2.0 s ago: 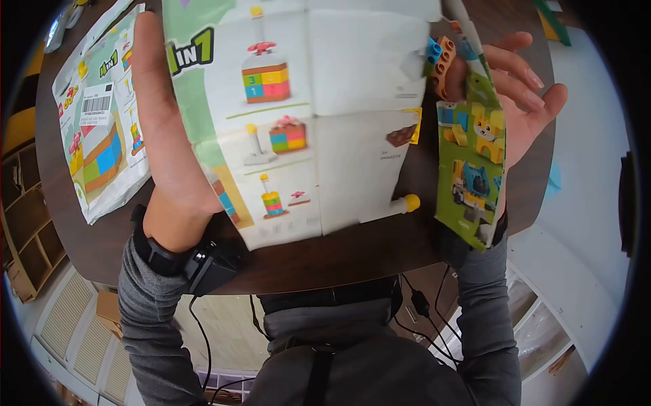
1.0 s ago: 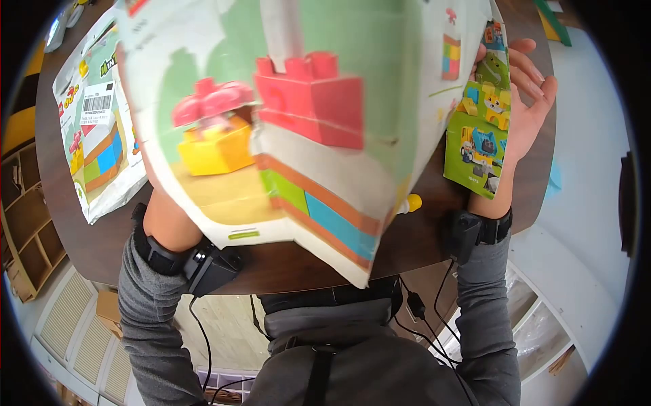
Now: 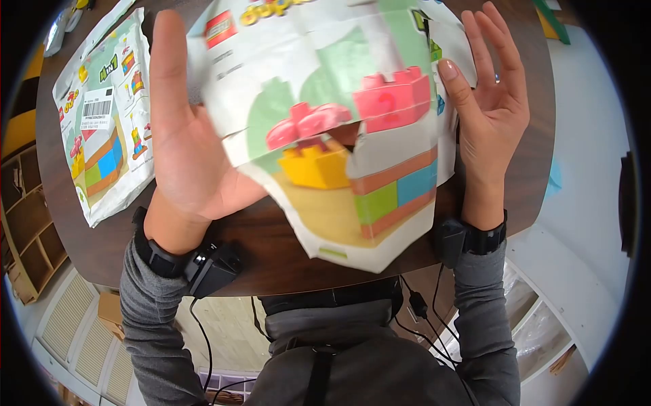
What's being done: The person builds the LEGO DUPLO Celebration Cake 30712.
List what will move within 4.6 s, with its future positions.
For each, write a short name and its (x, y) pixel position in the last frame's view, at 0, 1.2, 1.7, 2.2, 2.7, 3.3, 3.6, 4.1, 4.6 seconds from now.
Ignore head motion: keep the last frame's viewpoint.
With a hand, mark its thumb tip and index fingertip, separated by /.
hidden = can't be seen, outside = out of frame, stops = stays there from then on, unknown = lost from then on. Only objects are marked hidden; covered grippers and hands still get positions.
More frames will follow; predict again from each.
folded paper instruction sheet: (341, 122) (322, 109) (327, 94) (354, 64) (381, 57) outside outside outside outside
left hand: (139, 54)/(274, 10) (133, 60)/(205, 33) (110, 59)/(191, 24) (152, 49)/(226, 20) (83, 60)/outside unknown
right hand: (440, 67)/(474, 14) (452, 51)/(489, 30) (464, 47)/(476, 45) (530, 57)/(528, 56) unknown

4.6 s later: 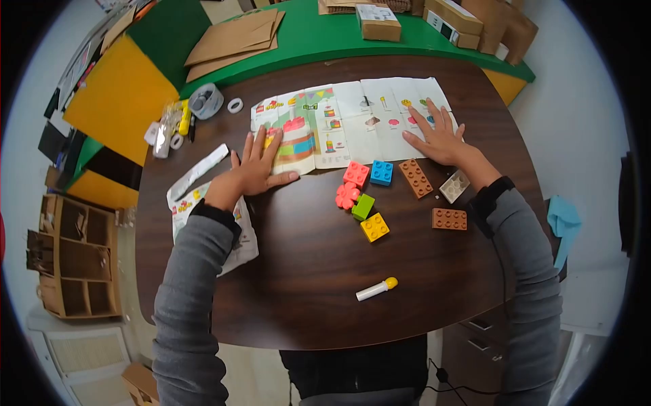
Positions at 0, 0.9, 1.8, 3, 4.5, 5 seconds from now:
lime green square brick: (363, 207) (355, 203) (349, 241) (349, 241) (334, 268) (329, 296)
blue square brick: (381, 173) (378, 178) (364, 226) stops
yellow square brick: (374, 227) (368, 225) (365, 278) stops
coral red square brick: (356, 174) (354, 177) (341, 215) stops
coral flower piece: (347, 195) (339, 194) (321, 227) stops
white curved brick: (455, 186) (455, 186) hidden (417, 242) (419, 219) (419, 219)
white toy candle with yellow flame: (376, 289) (376, 289) (376, 289) (377, 286) (387, 280) (408, 273)
brown 2x4 plate: (415, 178) hidden (405, 191) (385, 238) stops
brown 2x4 plate: (450, 219) hidden hidden (426, 264) (425, 252) (443, 249)

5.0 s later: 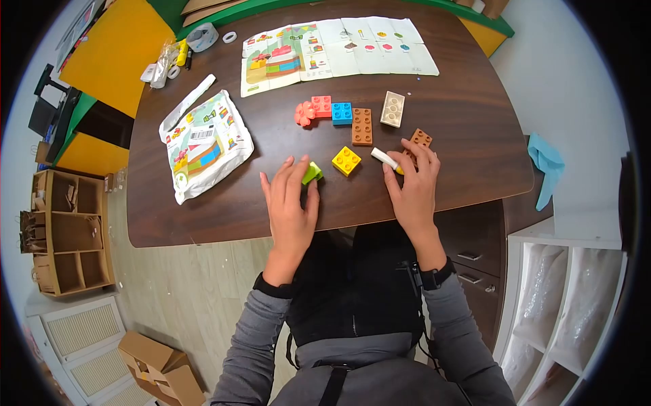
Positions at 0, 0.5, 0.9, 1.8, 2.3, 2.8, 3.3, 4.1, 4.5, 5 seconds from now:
lime green square brick: (312, 173) (293, 178) (302, 177) (300, 162) (300, 162) (300, 162) (300, 162) (301, 158) (310, 162) (325, 179)
yellow square brick: (346, 160) (346, 160) (346, 160) (348, 164) (323, 149) stops
white toy candle with yellow flame: (387, 160) (394, 159) (390, 149) (391, 144) stops
brown 2x4 plate: (362, 126) (362, 126) (362, 126) (363, 132) (357, 163) (353, 182) (346, 178) stops
left hand: (311, 183)/(304, 156) (296, 182)/(282, 155) (308, 187)/(309, 181) (356, 220)/(352, 179) (356, 207)/(332, 161) (347, 199)/(341, 166) (346, 193)/(322, 151) (333, 183)/(289, 146) (309, 177)/(300, 150) (318, 189)/(316, 162)
right hand: (388, 166)/(393, 153) (393, 166)/(396, 153) (392, 166)/(393, 157) (350, 199)/(362, 145) (363, 193)/(366, 168) (362, 190)/(358, 168) (362, 185)/(356, 159) (362, 186)/(361, 159) (358, 189)/(359, 157) (362, 185)/(359, 160)

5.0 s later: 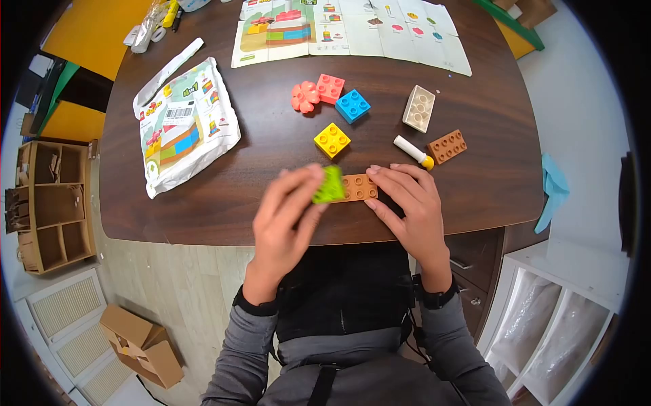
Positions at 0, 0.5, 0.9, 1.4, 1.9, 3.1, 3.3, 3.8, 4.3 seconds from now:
lime green square brick: (328, 185) (347, 185) (340, 186) (332, 184) (329, 182) (339, 191) (338, 187) stops
blue square brick: (352, 106) (352, 106) (352, 106) (349, 115) (355, 179) (366, 192) (366, 192) (363, 187) (363, 187)
left hand: (319, 200)/(321, 170) (333, 201)/(346, 174) (335, 202)/(338, 174) (332, 201)/(326, 176) (332, 205)/(327, 177) (345, 214)/(341, 187) (346, 211)/(341, 184) (342, 205)/(336, 178) (340, 203)/(330, 166)
right hand: (373, 200)/(374, 169) (372, 196)/(377, 168) (384, 181)/(378, 151) (361, 126)/(342, 99) (366, 194)/(346, 171) (378, 209)/(365, 184) (390, 200)/(377, 174) (456, 140)/(453, 123) (453, 162)/(451, 137)

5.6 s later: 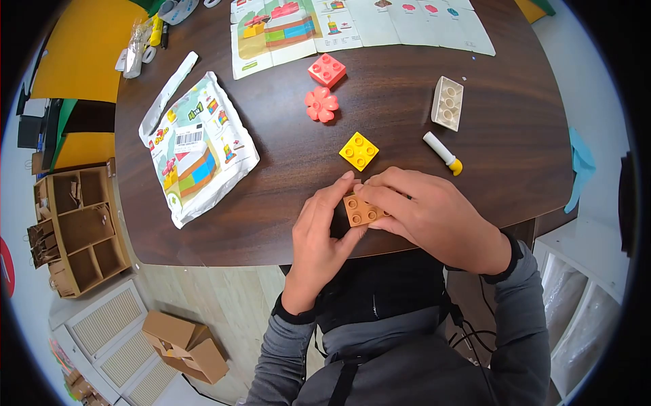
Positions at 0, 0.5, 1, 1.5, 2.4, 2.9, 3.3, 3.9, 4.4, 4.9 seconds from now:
white curved brick: (448, 104) (448, 104) (448, 104) (447, 103) (385, 208) (383, 206) (382, 207) (381, 205) (379, 207) (374, 204)
brown 2x4 plate: (364, 208) (378, 212) (371, 210) (370, 213) (349, 217) (358, 197) hidden hidden hidden hidden
left hand: (365, 218)/(349, 171) (370, 223)/(361, 180) (368, 217)/(362, 179) (363, 223)/(362, 183) (367, 223)/(354, 186) (362, 221)/(352, 182) (362, 221)/(354, 187) (363, 221)/(353, 187) (362, 220)/(353, 183) (369, 223)/(349, 179)
right hand: (382, 221)/(370, 191) (393, 227)/(377, 194) (384, 220)/(371, 185) (435, 132)/(424, 94) (389, 207)/(375, 196) (387, 194)/(378, 184) (390, 197)/(364, 186) (382, 190)/(365, 187) (377, 189)/(362, 182) (378, 191)/(360, 180)

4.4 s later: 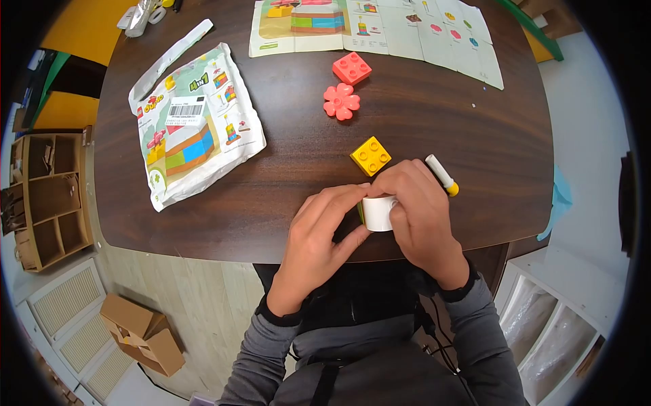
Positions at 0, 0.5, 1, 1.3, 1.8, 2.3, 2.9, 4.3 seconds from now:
coral red square brick: (351, 69) (351, 69) (351, 69) (351, 69) (351, 69) (384, 89) (422, 137) (402, 216)
right hand: (390, 197)/(379, 188) (389, 198)/(377, 185) (411, 175)/(407, 162) (438, 164)/(431, 152) (404, 138)/(384, 105) (418, 121)/(396, 90) (431, 151)/(432, 130) (410, 235)/(410, 203)

